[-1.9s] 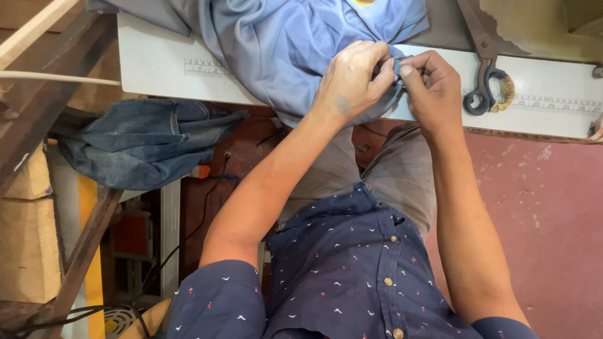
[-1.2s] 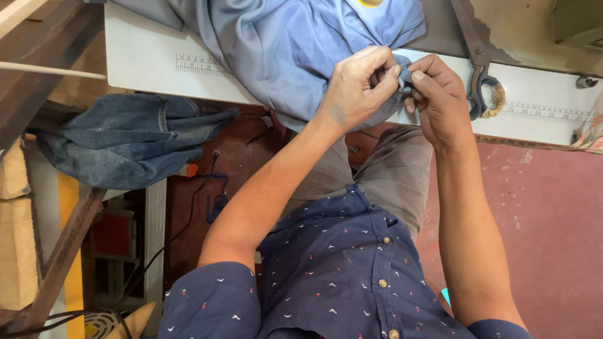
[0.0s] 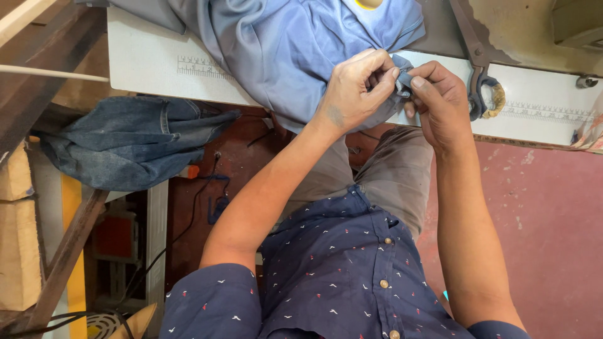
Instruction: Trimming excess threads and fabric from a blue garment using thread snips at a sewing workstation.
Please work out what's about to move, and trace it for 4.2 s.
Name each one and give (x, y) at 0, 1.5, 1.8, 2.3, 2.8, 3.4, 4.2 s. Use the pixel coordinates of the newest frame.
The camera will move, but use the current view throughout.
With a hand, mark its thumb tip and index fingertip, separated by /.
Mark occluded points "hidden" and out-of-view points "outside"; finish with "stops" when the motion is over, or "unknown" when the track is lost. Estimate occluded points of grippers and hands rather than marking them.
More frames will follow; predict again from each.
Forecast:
left hand: (393, 70)/(382, 84) (374, 85)/(373, 73) (366, 77)/(354, 82) (379, 85)/(372, 87) (371, 77)/(366, 87) (388, 88)/(359, 80) (334, 76)/(335, 78)
right hand: (414, 80)/(410, 82) (392, 76)/(394, 79) (382, 74)/(388, 68) (398, 73)/(391, 67) (383, 71)/(386, 64) (378, 73)/(384, 66) (361, 74)/(360, 72)

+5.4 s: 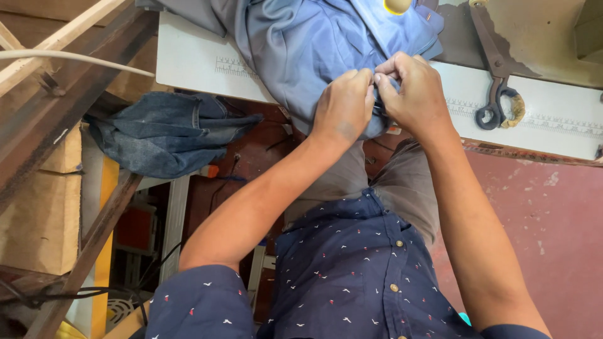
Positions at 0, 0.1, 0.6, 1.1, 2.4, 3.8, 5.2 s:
large metal scissors with wrapped handle: (498, 69) (498, 69) (498, 69) (498, 69) (493, 54) (422, 110) (414, 108)
left hand: (371, 87)/(365, 89) (371, 86)/(365, 87) (371, 87)/(371, 92) (386, 88)/(386, 91) (397, 72)/(398, 77) (399, 82)/(400, 81) (398, 85)/(400, 82)
right hand: (381, 79)/(382, 81) (380, 86)/(383, 80) (388, 83)/(401, 81) (400, 89)/(404, 84) (482, 71)/(495, 61) (412, 90)/(413, 96) (406, 90)/(406, 97)

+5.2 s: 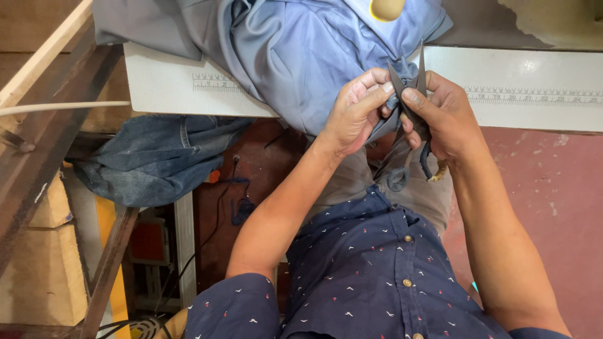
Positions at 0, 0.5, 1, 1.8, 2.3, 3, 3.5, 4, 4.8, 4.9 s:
light blue garment: (306, 58) (301, 62) (307, 66) stops
large metal scissors with wrapped handle: (415, 111) (447, 81) (483, 36) (507, 58) stops
left hand: (393, 86)/(395, 82) (403, 96)/(400, 98) (408, 93)/(406, 97) (435, 104)/(419, 76) (424, 106)/(424, 94) (417, 100)/(423, 95) (419, 100)/(425, 99) (425, 102)/(418, 97) (411, 103)/(423, 99) (410, 105)/(421, 104)
right hand: (403, 91)/(404, 97) (418, 84)/(436, 79) (462, 38)/(485, 25) (449, 70)/(455, 90) (448, 86)/(446, 85) (447, 85)/(448, 94) (446, 83)/(443, 89) (445, 96)/(441, 81) (447, 88)/(444, 100) (445, 89)/(439, 102)

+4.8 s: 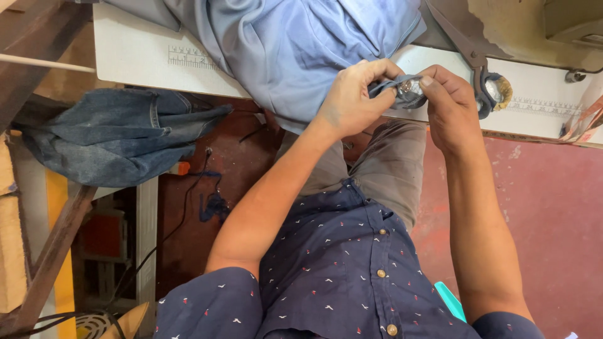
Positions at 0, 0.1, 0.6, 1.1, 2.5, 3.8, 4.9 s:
left hand: (390, 90)/(401, 87) (388, 92)/(398, 92) (404, 87)/(400, 90) (398, 83)/(400, 94) (389, 60)/(391, 69) (392, 64)/(393, 80) (394, 61)/(390, 81)
right hand: (423, 79)/(419, 92) (421, 79)/(415, 92) (421, 82)/(420, 98) (419, 66)/(414, 85) (409, 70)/(414, 59) (412, 68)/(412, 72) (408, 85)/(417, 73)

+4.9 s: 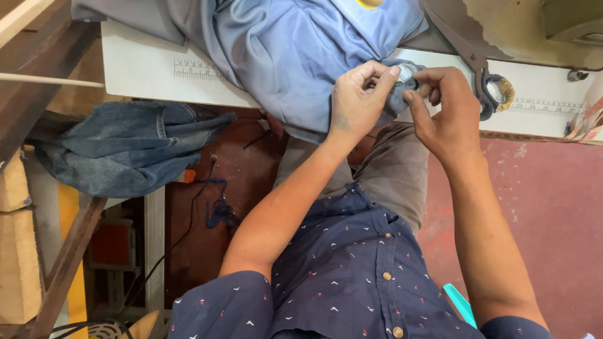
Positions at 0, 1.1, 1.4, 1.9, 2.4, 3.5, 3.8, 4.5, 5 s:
light blue garment: (290, 55) (289, 53) (286, 41) (287, 49) (287, 51) (284, 35) (285, 39) (292, 30) (289, 30)
large metal scissors with wrapped handle: (476, 61) (469, 52) (474, 62) (441, 111) (448, 117) (378, 107) (416, 93) (434, 93) (440, 80)
left hand: (395, 69)/(392, 88) (391, 87)/(383, 93) (392, 74)/(388, 82) (398, 69)/(396, 80) (399, 72)/(397, 82) (351, 70)/(327, 85) (359, 88)/(344, 92) (378, 87)/(357, 91) (418, 93)/(412, 94)
right hand: (410, 91)/(418, 79) (457, 56)/(470, 39) (470, 70)/(475, 58) (417, 106)/(438, 113) (420, 111)/(443, 117) (365, 115)/(380, 105) (387, 92)/(396, 89) (405, 96)/(422, 96) (428, 83)/(427, 83)

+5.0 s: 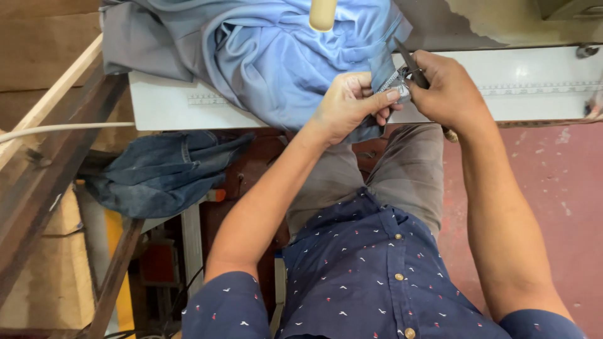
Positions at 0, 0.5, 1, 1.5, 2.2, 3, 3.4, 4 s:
light blue garment: (273, 58) (276, 58) (277, 51) (277, 47) stops
large metal scissors with wrapped handle: (421, 81) (455, 104) (436, 126) (442, 126) (439, 126) stops
left hand: (397, 97)/(394, 99) (414, 87)/(399, 95) (416, 86)/(396, 102) (418, 86)/(404, 102) (418, 87)/(410, 99) stops
right hand: (413, 85)/(411, 86) (455, 87)/(446, 97) (425, 110)/(439, 121) (428, 111)/(442, 123) (429, 111)/(432, 120) stops

